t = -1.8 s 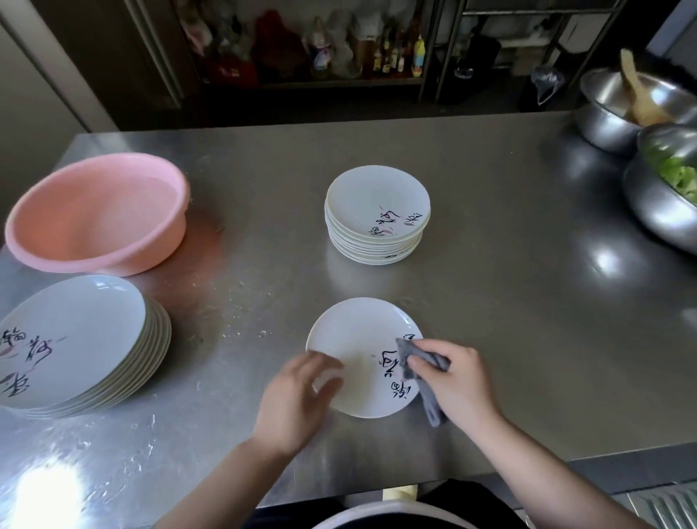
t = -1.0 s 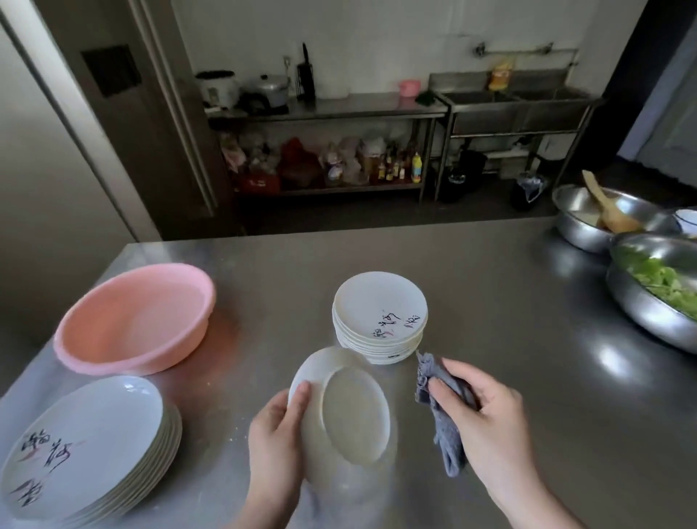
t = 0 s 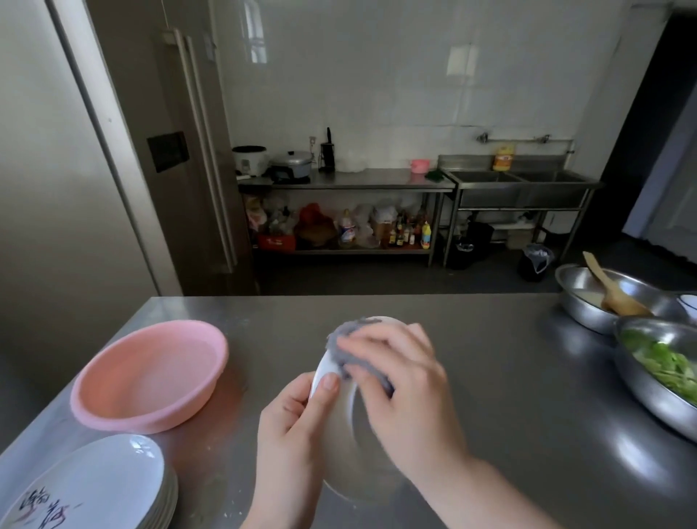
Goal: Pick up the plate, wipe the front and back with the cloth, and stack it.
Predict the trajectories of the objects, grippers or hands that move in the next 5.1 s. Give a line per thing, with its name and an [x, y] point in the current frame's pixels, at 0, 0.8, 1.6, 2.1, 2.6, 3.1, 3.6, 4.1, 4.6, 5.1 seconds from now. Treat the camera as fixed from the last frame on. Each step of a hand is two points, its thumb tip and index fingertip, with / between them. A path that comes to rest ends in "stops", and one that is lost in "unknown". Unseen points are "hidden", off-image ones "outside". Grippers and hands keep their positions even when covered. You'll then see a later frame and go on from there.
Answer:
gray cloth: [351, 347] [418, 375] [335, 397] [370, 345] [318, 380] [386, 404] [349, 372] [360, 402] [403, 355] [414, 375]
white plate with calligraphy: [368, 410] [341, 360] [328, 360] [337, 427] [340, 448] [323, 408] [341, 417] [321, 386] [330, 396] [346, 415]
left hand: [336, 382]/[352, 392] [280, 357]/[305, 344] [260, 372]/[295, 365] [282, 403]/[308, 406] [293, 411]/[320, 422] [266, 404]/[290, 386] [286, 404]/[312, 405] [263, 394]/[286, 379] [286, 380]/[297, 396] [314, 390]/[332, 400]
right hand: [355, 358]/[338, 338] [412, 365]/[403, 344] [340, 412]/[316, 398] [356, 334]/[337, 321] [315, 381]/[293, 370] [382, 406]/[372, 382] [348, 374]/[332, 353] [360, 411]/[348, 385] [395, 343]/[383, 323] [401, 359]/[398, 341]

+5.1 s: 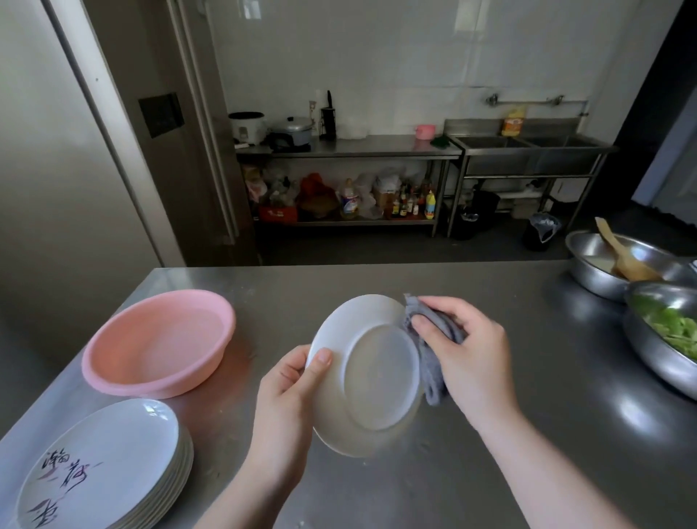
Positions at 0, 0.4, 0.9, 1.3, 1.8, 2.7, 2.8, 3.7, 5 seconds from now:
gray cloth: [429, 338] [478, 403] [510, 416] [502, 419] [495, 422] [200, 479] [199, 483] [272, 468] outside
white plate with calligraphy: [365, 375] [391, 311] [395, 334] stops
white plate with calligraphy: [99, 468] [99, 468] [99, 468] [99, 468] [99, 468] [99, 468] [124, 460] [168, 455] outside
left hand: [328, 353]/[346, 362] [384, 316]/[371, 332] [400, 360]/[402, 356] [404, 377]/[408, 360] [398, 374]/[403, 355] [26, 524]/[11, 526] [35, 511]/[20, 523] [78, 497]/[57, 490] outside
right hand: [415, 322]/[413, 304] [466, 384]/[465, 371] [499, 395]/[502, 383] [491, 400]/[493, 387] [483, 402]/[487, 389] [187, 475]/[167, 466] [186, 477]/[168, 467] [263, 450]/[255, 434] outside/[483, 519]

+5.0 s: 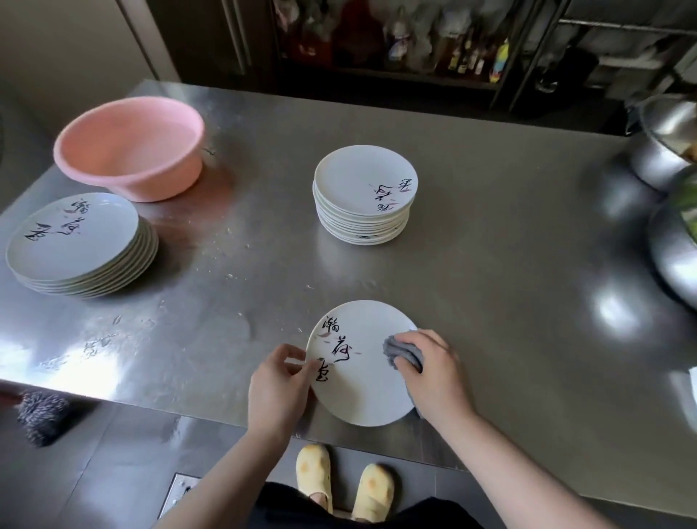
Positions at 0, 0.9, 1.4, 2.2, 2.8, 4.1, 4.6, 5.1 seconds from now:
gray cloth: [402, 352] [372, 346] [350, 318] [372, 315] [371, 317] [388, 373] [412, 365] [422, 374]
white plate with calligraphy: [366, 362] [367, 361] [373, 359] [378, 365] [371, 367] [368, 350] [363, 350] [363, 346]
left hand: [318, 358]/[310, 360] [309, 364]/[314, 349] [317, 318]/[321, 324] [326, 340]/[317, 341] [327, 331]/[328, 325] [312, 324]/[317, 327] [345, 378]/[344, 367] [366, 413]/[363, 394]
right hand: [401, 358]/[392, 342] [377, 352]/[364, 342] [348, 319]/[344, 311] [374, 322]/[367, 314] [363, 328]/[370, 324] [386, 377]/[376, 370] [402, 353]/[399, 339] [411, 360]/[410, 347]

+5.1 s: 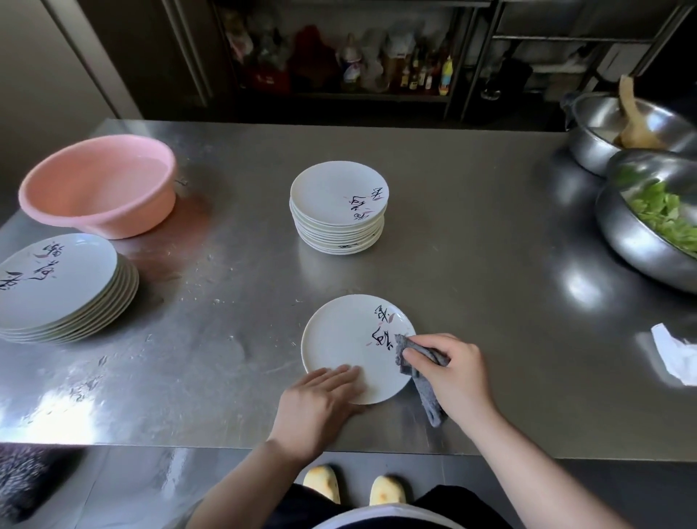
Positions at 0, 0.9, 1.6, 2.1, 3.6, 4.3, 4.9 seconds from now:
gray cloth: [418, 366] [360, 232] [346, 247] [339, 182] [410, 228] [389, 232] [433, 165]
white plate with calligraphy: [358, 349] [362, 280] [353, 243] [363, 259] [353, 193] [368, 196] [388, 216]
left hand: [370, 414]/[365, 396] [297, 260]/[318, 268] [269, 223]/[296, 231] [317, 228]/[333, 231] [285, 201]/[297, 200] [288, 197]/[314, 193] [332, 193]/[347, 213]
right hand: [406, 355]/[404, 343] [354, 241]/[343, 221] [346, 260]/[330, 252] [331, 180]/[315, 150] [401, 233]/[398, 212] [385, 242]/[375, 225] [414, 138]/[404, 113]

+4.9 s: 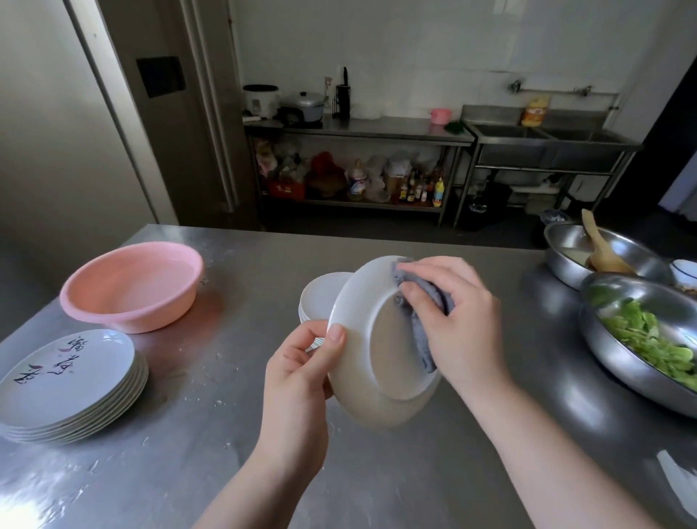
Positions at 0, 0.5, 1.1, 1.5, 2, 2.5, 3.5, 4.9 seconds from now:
gray cloth: [420, 305] [383, 343] [417, 365] [429, 379] [430, 394] [386, 414] [104, 425] [212, 378]
white plate with calligraphy: [386, 340] [361, 366] [344, 292] [342, 300] stops
white plate with calligraphy: [63, 377] [63, 377] [63, 377] [63, 377] [63, 377] [63, 377] [51, 377] [139, 354]
left hand: [340, 330]/[352, 345] [331, 346]/[340, 355] [345, 300]/[336, 306] [338, 330]/[340, 326] [352, 331]/[356, 321] [274, 392]/[275, 377] outside [93, 352]/[95, 335]
right hand: [406, 284]/[397, 267] [369, 329]/[362, 312] [408, 347]/[401, 340] [422, 365]/[412, 355] [423, 379]/[414, 369] [376, 401]/[365, 393] [101, 420]/[76, 410] [215, 365]/[202, 352]

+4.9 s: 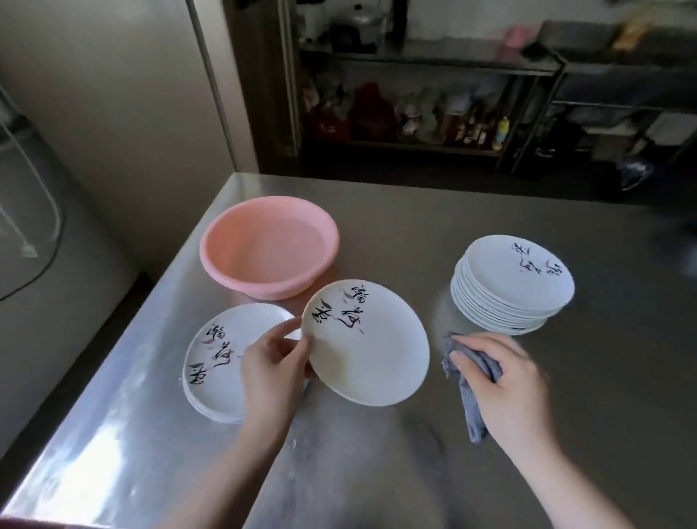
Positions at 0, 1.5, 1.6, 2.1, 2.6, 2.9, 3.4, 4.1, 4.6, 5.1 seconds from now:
gray cloth: [466, 376] [551, 426] [538, 432] [559, 436] [530, 401] [547, 410] [556, 409] [537, 407] [549, 410] [557, 415]
white plate with calligraphy: [365, 341] [573, 464] [577, 464] [575, 465] [564, 459] [585, 466] [590, 462] [568, 459] [566, 459] [574, 461]
left hand: [308, 336]/[316, 320] [498, 424]/[502, 418] [496, 423]/[500, 418] [494, 430]/[502, 426] [502, 403]/[503, 402] [509, 425]/[505, 426] [505, 441]/[505, 443] [506, 410]/[504, 408] [511, 412]/[500, 406] [508, 418]/[497, 425]
right hand: [455, 358]/[448, 346] [553, 430]/[537, 413] [533, 441]/[520, 428] [562, 446]/[548, 434] [542, 410]/[533, 405] [550, 415]/[540, 412] [563, 415]/[552, 411] [542, 416]/[530, 409] [556, 412]/[545, 406] [567, 421]/[558, 417]

